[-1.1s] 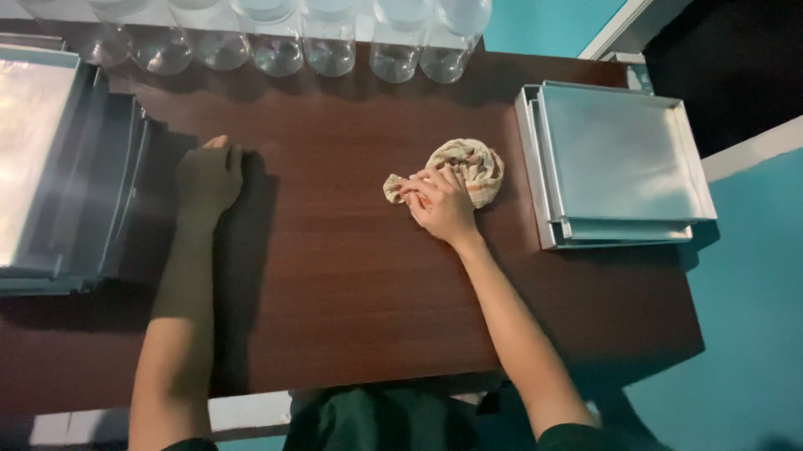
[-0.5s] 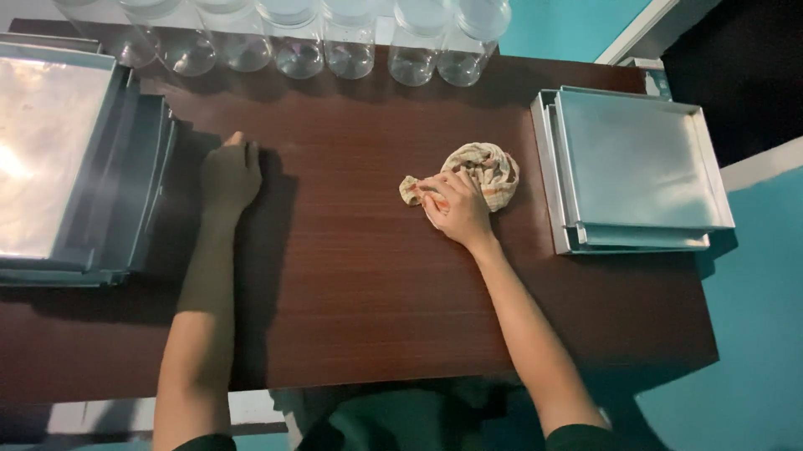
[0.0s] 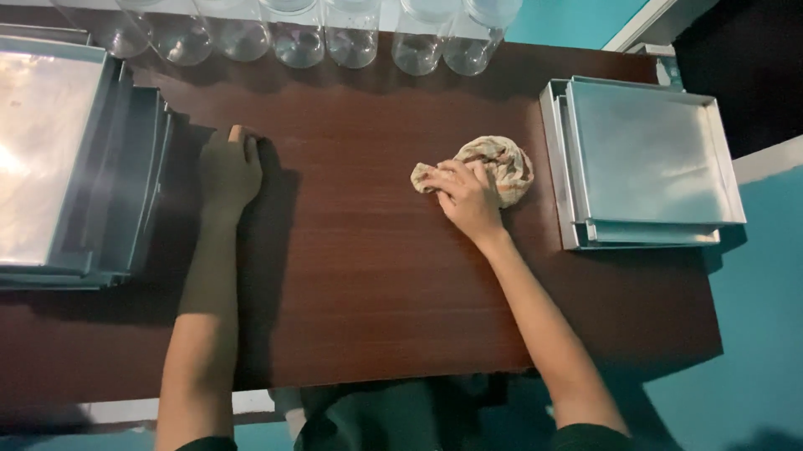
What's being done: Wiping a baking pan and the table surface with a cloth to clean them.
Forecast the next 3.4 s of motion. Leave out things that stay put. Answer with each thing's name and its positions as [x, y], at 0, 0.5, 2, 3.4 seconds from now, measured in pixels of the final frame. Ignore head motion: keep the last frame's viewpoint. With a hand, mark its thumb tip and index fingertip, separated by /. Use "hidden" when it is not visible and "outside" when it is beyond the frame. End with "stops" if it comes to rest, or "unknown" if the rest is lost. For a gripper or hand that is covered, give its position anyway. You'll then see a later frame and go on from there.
beige patterned cloth: [489, 169] [475, 168] [482, 263] [468, 300]
left hand: [247, 140]/[247, 131] [248, 139]/[244, 127] [249, 137]/[247, 149] [248, 137]/[249, 136]
right hand: [441, 186]/[428, 182] [427, 196]/[419, 194] [430, 291]/[421, 289] [416, 340]/[402, 334]

